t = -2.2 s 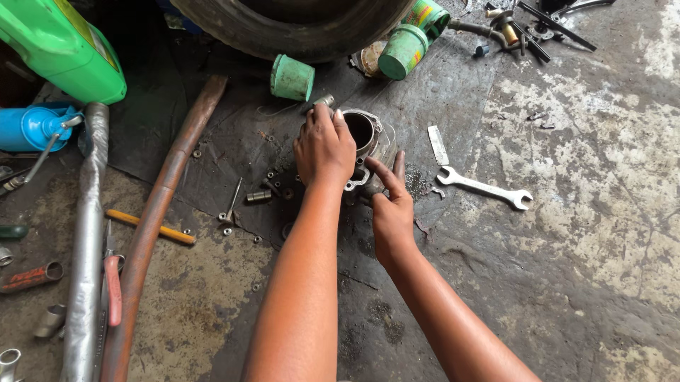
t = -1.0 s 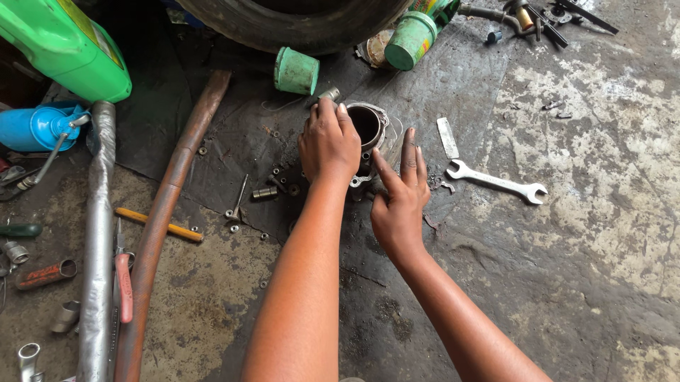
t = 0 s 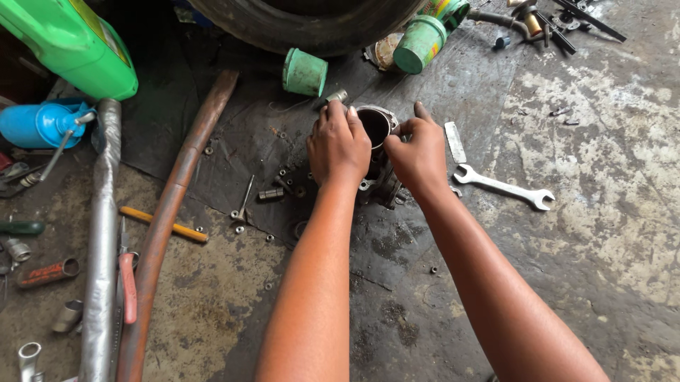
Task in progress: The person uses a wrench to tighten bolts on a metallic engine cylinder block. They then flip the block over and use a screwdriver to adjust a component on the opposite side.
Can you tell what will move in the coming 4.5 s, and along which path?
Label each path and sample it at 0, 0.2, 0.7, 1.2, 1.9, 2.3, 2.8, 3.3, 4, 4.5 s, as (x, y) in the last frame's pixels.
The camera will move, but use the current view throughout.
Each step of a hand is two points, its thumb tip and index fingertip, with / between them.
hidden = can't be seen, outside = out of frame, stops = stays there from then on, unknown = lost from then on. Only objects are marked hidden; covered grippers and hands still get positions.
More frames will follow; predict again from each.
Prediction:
metal engine cylinder block: (373, 146) (371, 145) (373, 144) (364, 140) (373, 150) (361, 152) (358, 167) (380, 155) (386, 142) (380, 141)
silver open-end wrench: (504, 187) (504, 187) (504, 187) (504, 187) (497, 180) (499, 176) (482, 162) (435, 177) (418, 172) (454, 170)
left hand: (352, 108)/(341, 102) (350, 110)/(340, 104) (341, 115)/(341, 110) (293, 124)/(297, 112) (384, 143)/(375, 85) (369, 135)/(324, 118) (292, 79)/(282, 75) (386, 157)/(372, 109) (385, 141)/(352, 92) (378, 141)/(352, 91)
right hand: (394, 138)/(398, 137) (392, 136)/(399, 135) (385, 159)/(393, 153) (338, 183)/(344, 172) (503, 191)/(508, 169) (509, 192)/(514, 179) (476, 165)/(474, 157) (430, 189)/(433, 167) (408, 178)/(414, 162) (434, 188)/(438, 167)

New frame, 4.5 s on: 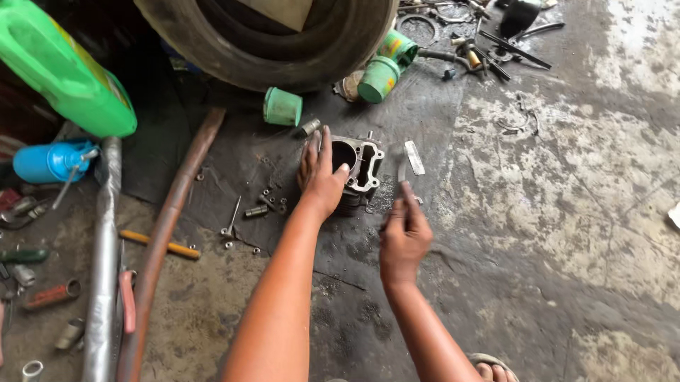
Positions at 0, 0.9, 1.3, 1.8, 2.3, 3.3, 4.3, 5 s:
silver open-end wrench: (402, 186) (385, 184) (397, 158) (392, 189) (391, 186) (389, 180) (386, 181) (390, 177)
right hand: (397, 205)/(399, 188) (389, 189)/(386, 170) (393, 183)/(390, 164) (394, 187)/(390, 176) (403, 185)/(399, 172) (391, 194)/(394, 174) (395, 184)/(392, 163) (390, 186)/(391, 166)

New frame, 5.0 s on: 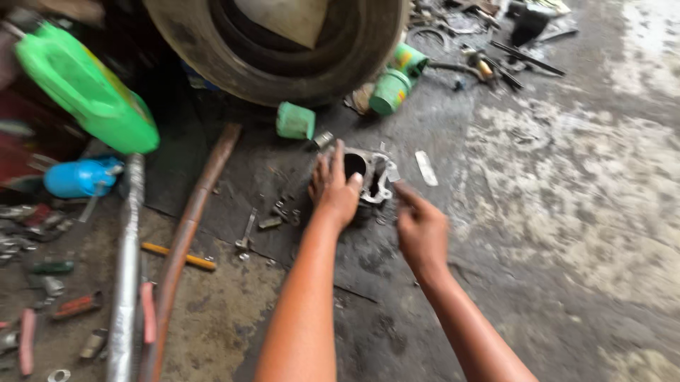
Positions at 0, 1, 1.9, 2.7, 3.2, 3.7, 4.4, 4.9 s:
metal engine cylinder block: (363, 178) (363, 182) (356, 166) (361, 172) (362, 173) (358, 174) stops
silver open-end wrench: (399, 188) (444, 188) (465, 193) stops
flat metal scraper blade: (426, 168) (426, 168) (426, 168) (436, 166) (450, 172) (386, 171) (379, 169) (376, 170)
left hand: (357, 171)/(334, 135) (359, 178)/(335, 142) (346, 171)/(333, 142) (350, 178)/(337, 148) (349, 179)/(338, 151) stops
right hand: (400, 197)/(401, 176) (433, 195)/(437, 175) (401, 177)/(389, 161) (439, 163)/(430, 156) (447, 170)/(434, 162) (387, 172)/(396, 173) (379, 171)/(387, 172) (377, 170)/(384, 173)

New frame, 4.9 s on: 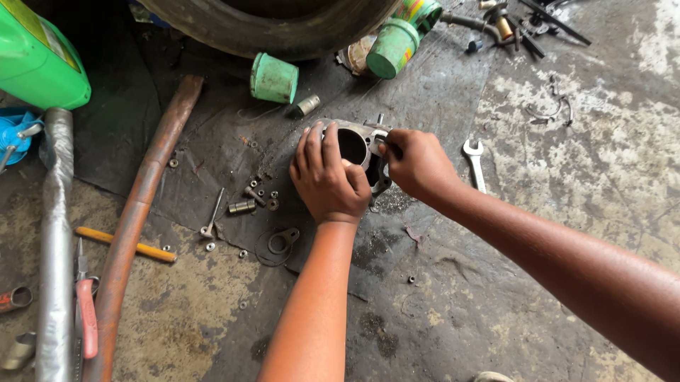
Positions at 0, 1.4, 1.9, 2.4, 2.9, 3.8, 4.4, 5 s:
flat metal scraper blade: (380, 145) (383, 149) (429, 155) (439, 159) stops
left hand: (349, 161)/(330, 121) (352, 163)/(334, 121) (352, 163)/(336, 122) (351, 164)/(333, 124) (349, 165)/(333, 123) (341, 154)/(325, 100) (339, 151)/(323, 97) (349, 148)/(323, 100)
right hand: (382, 145)/(389, 149) (385, 146)/(380, 158) (429, 153)/(431, 146) (381, 166)/(377, 158) (377, 169)/(372, 162) (372, 165)/(372, 163) (418, 162)/(410, 146) (420, 155)/(435, 142)

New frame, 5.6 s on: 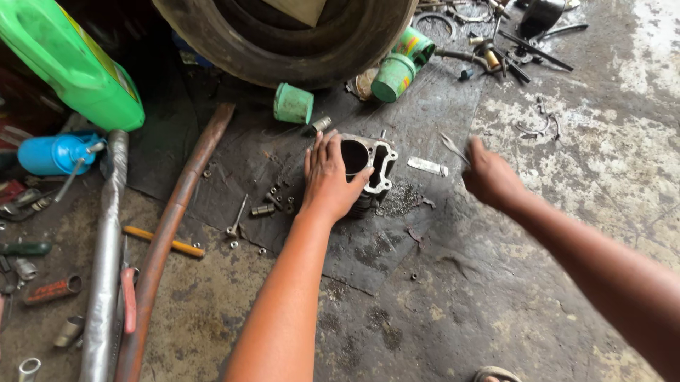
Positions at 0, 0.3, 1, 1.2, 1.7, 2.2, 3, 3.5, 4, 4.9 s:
silver open-end wrench: (471, 162) (417, 127) (420, 106) (404, 144) (405, 144) (411, 126) (414, 134) (411, 142) (414, 144) (428, 147)
left hand: (370, 169)/(336, 131) (370, 170)/(336, 132) (370, 172)/(336, 133) (369, 169)/(335, 130) (368, 171)/(334, 132) (368, 175)/(335, 134) (369, 174)/(336, 135) (370, 168)/(338, 128) (354, 154)/(343, 130) (376, 174)/(347, 136)
right hand: (469, 168)/(470, 162) (415, 138)/(413, 146) (410, 118)/(408, 133) (396, 138)/(400, 149) (406, 122)/(412, 144) (407, 128)/(408, 134) (396, 130)/(403, 141) (394, 138)/(401, 146) (410, 140)/(414, 136) (406, 144)/(416, 156)

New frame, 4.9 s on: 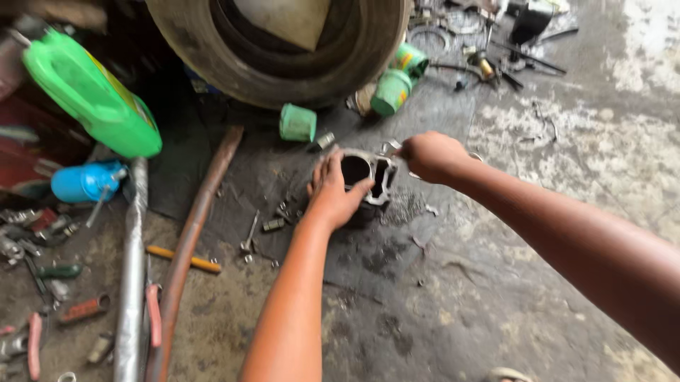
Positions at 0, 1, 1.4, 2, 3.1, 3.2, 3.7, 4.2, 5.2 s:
metal engine cylinder block: (361, 180) (364, 188) (354, 195) (355, 193) (356, 191) (355, 191) (357, 192) (356, 192) (362, 199)
silver open-end wrench: (420, 151) (491, 173) stops
flat metal scraper blade: hidden (423, 159) (406, 181) (388, 187) (382, 178) (380, 177) (377, 176) (400, 181) (389, 200)
left hand: (372, 181)/(342, 146) (373, 189)/(354, 153) (365, 190)/(332, 157) (370, 186)/(339, 162) (369, 185)/(339, 161) (369, 186)/(339, 162) (369, 189)/(339, 162) (368, 188)/(339, 164) (370, 194)/(325, 174)
right hand: (400, 149)/(412, 160) (433, 162)/(433, 158) (404, 177)/(408, 178) (395, 184)/(402, 189) (389, 175)/(394, 180) (386, 172)/(394, 176) (376, 171)/(389, 178) (402, 162)/(407, 169) (397, 201)/(400, 209)

